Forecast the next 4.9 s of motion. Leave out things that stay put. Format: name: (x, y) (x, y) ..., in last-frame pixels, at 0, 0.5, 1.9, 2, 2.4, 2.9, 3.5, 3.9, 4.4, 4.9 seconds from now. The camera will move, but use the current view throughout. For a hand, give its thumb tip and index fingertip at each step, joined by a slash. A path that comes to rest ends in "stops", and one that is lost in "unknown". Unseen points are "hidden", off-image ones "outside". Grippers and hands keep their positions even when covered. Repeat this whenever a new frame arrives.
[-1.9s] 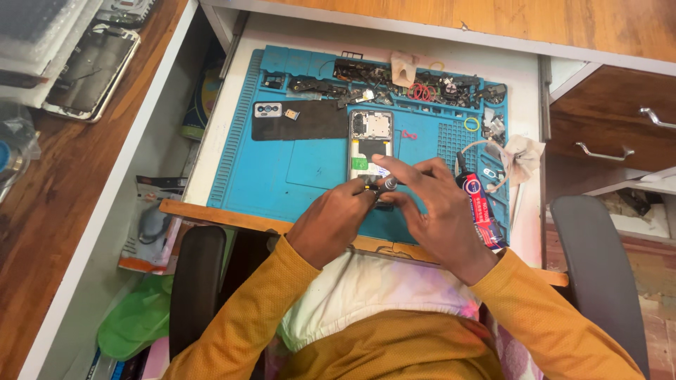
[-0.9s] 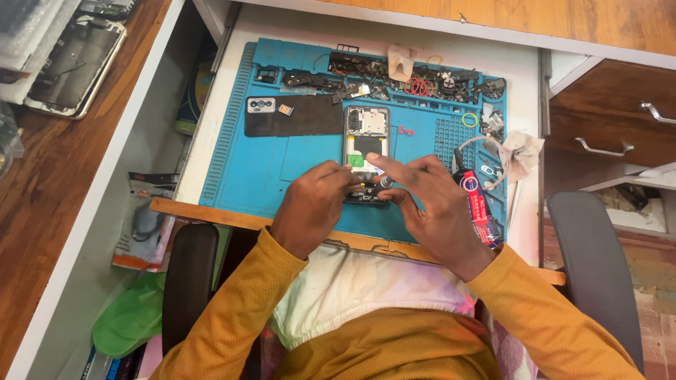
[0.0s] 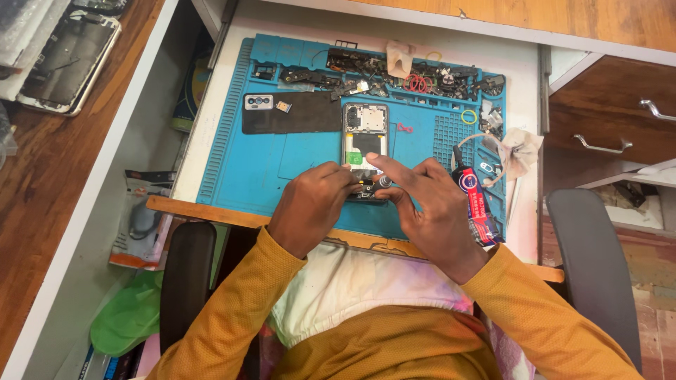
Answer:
silver precision screwdriver: (381, 183) (419, 165) (403, 163) (405, 161) (402, 161) (407, 160) (416, 159) (417, 151) (404, 155) (402, 155)
right hand: (385, 190)/(375, 153) (403, 169)/(395, 145) (402, 164)/(424, 118) (403, 162)/(424, 118) (399, 164)/(418, 119) (407, 160)/(425, 120) (409, 160)/(433, 118) (411, 151)/(438, 112) (398, 159)/(421, 117) (394, 158)/(419, 117)

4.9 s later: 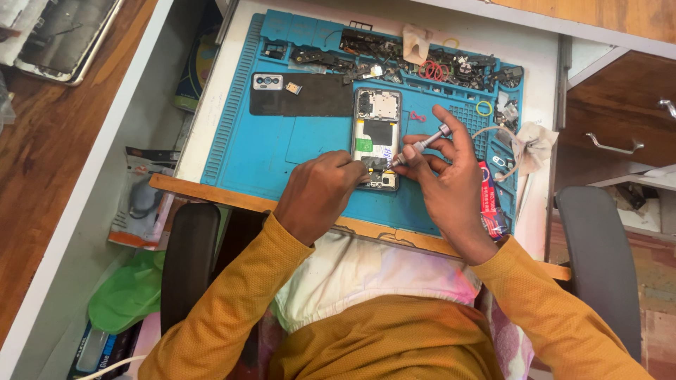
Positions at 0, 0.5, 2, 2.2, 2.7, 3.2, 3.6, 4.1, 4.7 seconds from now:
silver precision screwdriver: (416, 148) (418, 147) (419, 147) (418, 148) (418, 148) (410, 153) (393, 163) stops
left hand: (362, 180)/(358, 175) (365, 181)/(360, 175) (351, 168)/(354, 161) (352, 167)/(355, 161) (358, 173)/(349, 168) (358, 172)/(350, 170) (352, 170)/(353, 167) (358, 172)/(354, 168) (336, 171)/(355, 158)

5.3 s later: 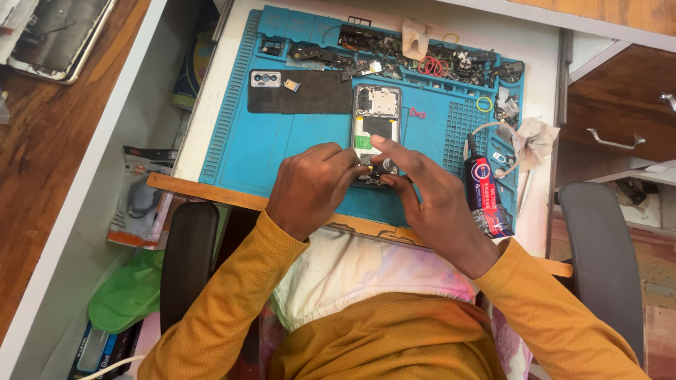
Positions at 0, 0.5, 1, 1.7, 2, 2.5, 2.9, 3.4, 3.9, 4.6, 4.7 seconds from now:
silver precision screwdriver: (384, 167) (391, 160) (406, 152) (404, 154) (409, 150) stops
left hand: (361, 167)/(352, 165) (359, 167)/(350, 164) (355, 168)/(350, 165) (358, 167)/(349, 167) (358, 168)/(349, 167) (354, 178)/(359, 173) (357, 184)/(362, 177) (356, 185)/(359, 181) stops
right hand: (388, 177)/(380, 136) (386, 174)/(390, 126) (399, 166)/(425, 109) (394, 168)/(420, 109) (399, 166)/(427, 106) (402, 156)/(434, 108) (402, 153)/(433, 106) (400, 156)/(434, 107) (404, 153)/(435, 106) (401, 158)/(433, 108) (400, 159)/(433, 108)

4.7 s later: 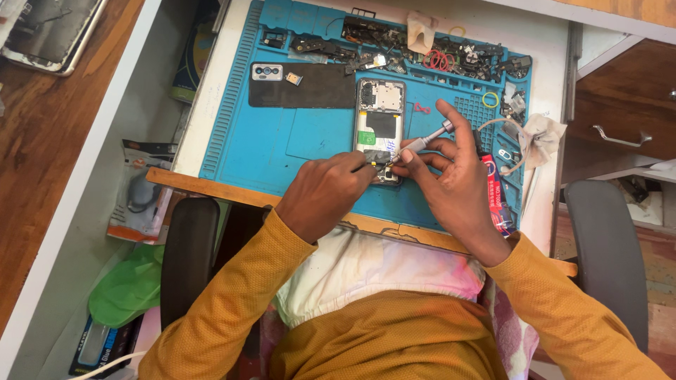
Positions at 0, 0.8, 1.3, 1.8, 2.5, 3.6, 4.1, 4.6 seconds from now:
silver precision screwdriver: (419, 144) (419, 145) (423, 145) (423, 145) (422, 146) (397, 160) stops
right hand: (406, 153)/(439, 101) (407, 154)/(440, 102) (412, 153)/(444, 104) (414, 154)/(443, 107) (410, 157)/(442, 105) (394, 172)/(404, 120) (403, 170)/(397, 129) (403, 170)/(391, 126)

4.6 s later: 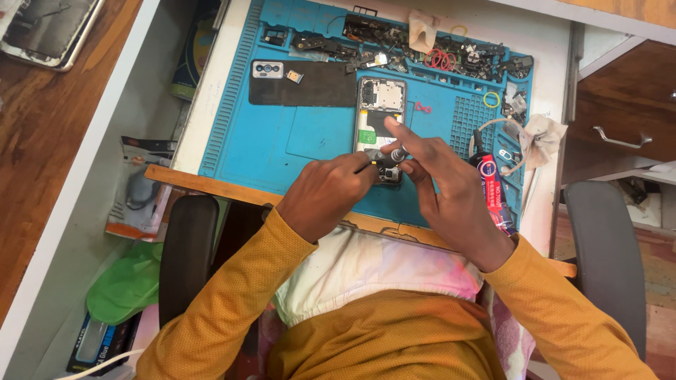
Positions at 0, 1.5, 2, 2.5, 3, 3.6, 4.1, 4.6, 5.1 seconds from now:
silver precision screwdriver: (394, 156) (391, 160) (397, 157) (397, 156) (400, 154) (400, 155) (395, 157) (396, 156) (415, 144)
left hand: (359, 181)/(362, 177) (366, 181)/(371, 172) (365, 181)/(367, 176) (364, 181)/(368, 175) (370, 184)/(371, 178) (375, 185)/(372, 176) (371, 181)/(369, 175) stops
right hand: (403, 166)/(391, 122) (411, 165)/(384, 127) (411, 160)/(395, 120) (403, 163)/(400, 119) (405, 163)/(403, 117) (401, 165)/(401, 118) (395, 171)/(392, 124) (396, 170)/(399, 119) (402, 160)/(438, 95)

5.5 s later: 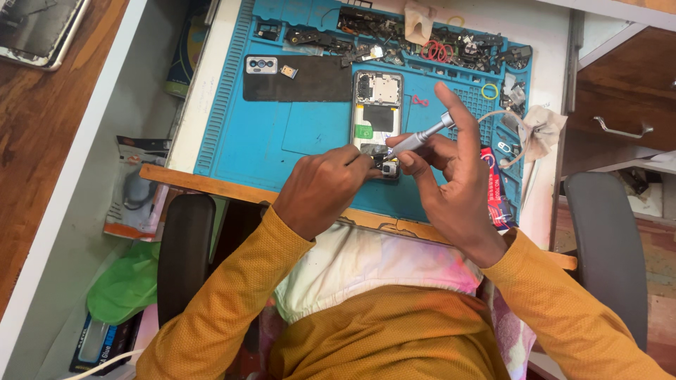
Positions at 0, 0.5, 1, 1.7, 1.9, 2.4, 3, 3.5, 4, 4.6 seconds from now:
silver precision screwdriver: (416, 139) (418, 139) (417, 140) (421, 137) (410, 134) (405, 119) (407, 131) stops
left hand: (373, 175)/(357, 173) (358, 173)/(358, 169) (361, 173)/(361, 167) (346, 164)/(361, 149) (346, 163)/(364, 146) (335, 156)/(361, 139) (336, 153)/(358, 138) (337, 155)/(359, 137) (342, 157)/(360, 138) (344, 163)/(358, 151)
right hand: (401, 156)/(443, 88) (403, 155)/(444, 88) (400, 157)/(443, 90) (404, 149)/(445, 87) (396, 146)/(427, 86) (397, 122)/(419, 73) (395, 139)/(420, 88) (392, 137)/(419, 86) (390, 138)/(417, 86) (389, 141)/(416, 87)

